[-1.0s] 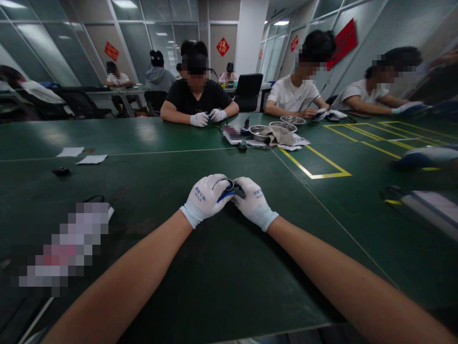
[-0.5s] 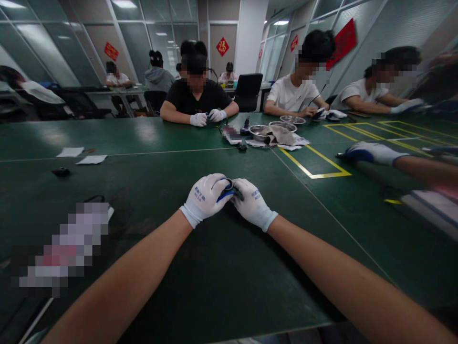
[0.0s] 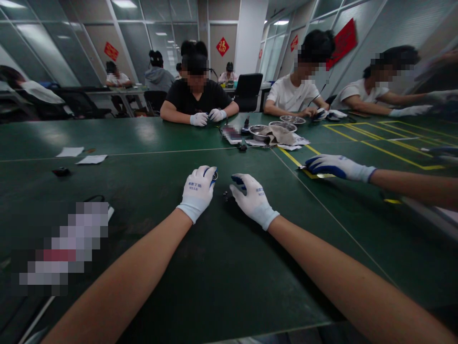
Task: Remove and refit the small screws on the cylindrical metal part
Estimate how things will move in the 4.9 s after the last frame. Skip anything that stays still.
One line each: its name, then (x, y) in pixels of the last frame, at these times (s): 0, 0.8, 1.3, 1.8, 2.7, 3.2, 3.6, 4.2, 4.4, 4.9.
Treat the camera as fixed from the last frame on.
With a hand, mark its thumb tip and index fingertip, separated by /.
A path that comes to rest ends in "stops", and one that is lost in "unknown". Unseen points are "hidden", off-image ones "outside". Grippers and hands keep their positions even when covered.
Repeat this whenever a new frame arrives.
small cylindrical metal part with shaft: (215, 176) (218, 180) (217, 179) (216, 171) (210, 139) stops
black cylindrical housing with metal rim: (309, 169) (309, 169) (313, 163) (312, 167) (241, 180) (239, 178) (240, 178) (253, 176) stops
small black cap: hidden hidden hidden hidden (230, 182) (229, 179) (228, 177) (214, 171) (205, 165) (210, 157)
left hand: (211, 181)/(215, 170) (212, 185)/(221, 173) (212, 185)/(215, 184) (217, 186)/(221, 183) (221, 181)/(220, 187) (225, 176)/(224, 176) (224, 179)/(225, 173) (210, 169)/(210, 167) (201, 164)/(201, 163) (203, 162)/(204, 157)
right hand: (230, 186)/(229, 178) (232, 185)/(230, 182) (305, 161)/(306, 161) (306, 163)/(317, 164) (237, 170)/(244, 175) (236, 171)/(239, 174) (236, 170)/(238, 175) (250, 165)/(253, 174) (251, 164)/(254, 173) (247, 167)/(250, 172)

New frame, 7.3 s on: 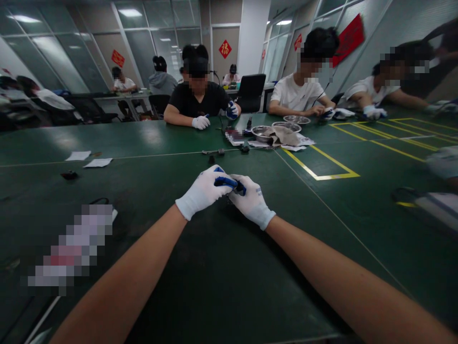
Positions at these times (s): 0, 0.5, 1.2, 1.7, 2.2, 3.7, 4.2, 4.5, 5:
left hand: (230, 187)/(233, 188) (231, 185)/(229, 191) (219, 179)/(226, 173) (223, 193)/(224, 190) (234, 185)/(238, 179) (234, 197)/(233, 194) (236, 190)/(234, 195) (237, 190)/(234, 194) (224, 193)/(232, 191)
right hand: (230, 192)/(225, 179) (229, 192)/(223, 182) (233, 190)/(228, 177) (240, 184)/(237, 174) (236, 192)/(236, 186) (227, 200)/(230, 198) (230, 195)/(234, 193) (231, 194)/(233, 192) (238, 191)/(235, 185)

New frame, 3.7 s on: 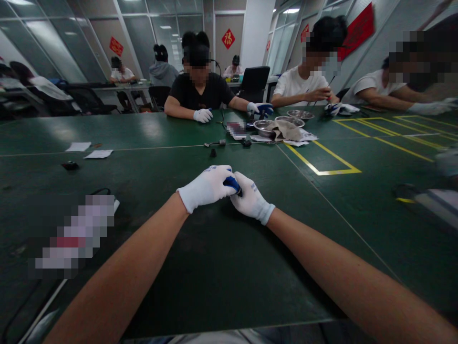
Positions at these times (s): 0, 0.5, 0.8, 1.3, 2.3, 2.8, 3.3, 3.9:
black cylindrical housing with metal rim: (237, 187) (239, 184) (240, 182) (244, 178) (245, 179) (243, 179) stops
left hand: (235, 189)/(234, 187) (238, 183)/(236, 188) (239, 183)/(236, 186) (225, 186)/(233, 184) (223, 183)/(226, 180) (238, 179)/(242, 175) (239, 185)/(239, 187) (242, 184)/(238, 183)
right hand: (228, 192)/(232, 191) (231, 188)/(235, 186) (232, 187)/(234, 185) (239, 184)/(236, 178) (234, 179)/(238, 177) (233, 182)/(239, 181) (231, 187)/(236, 187) (233, 186)/(236, 185)

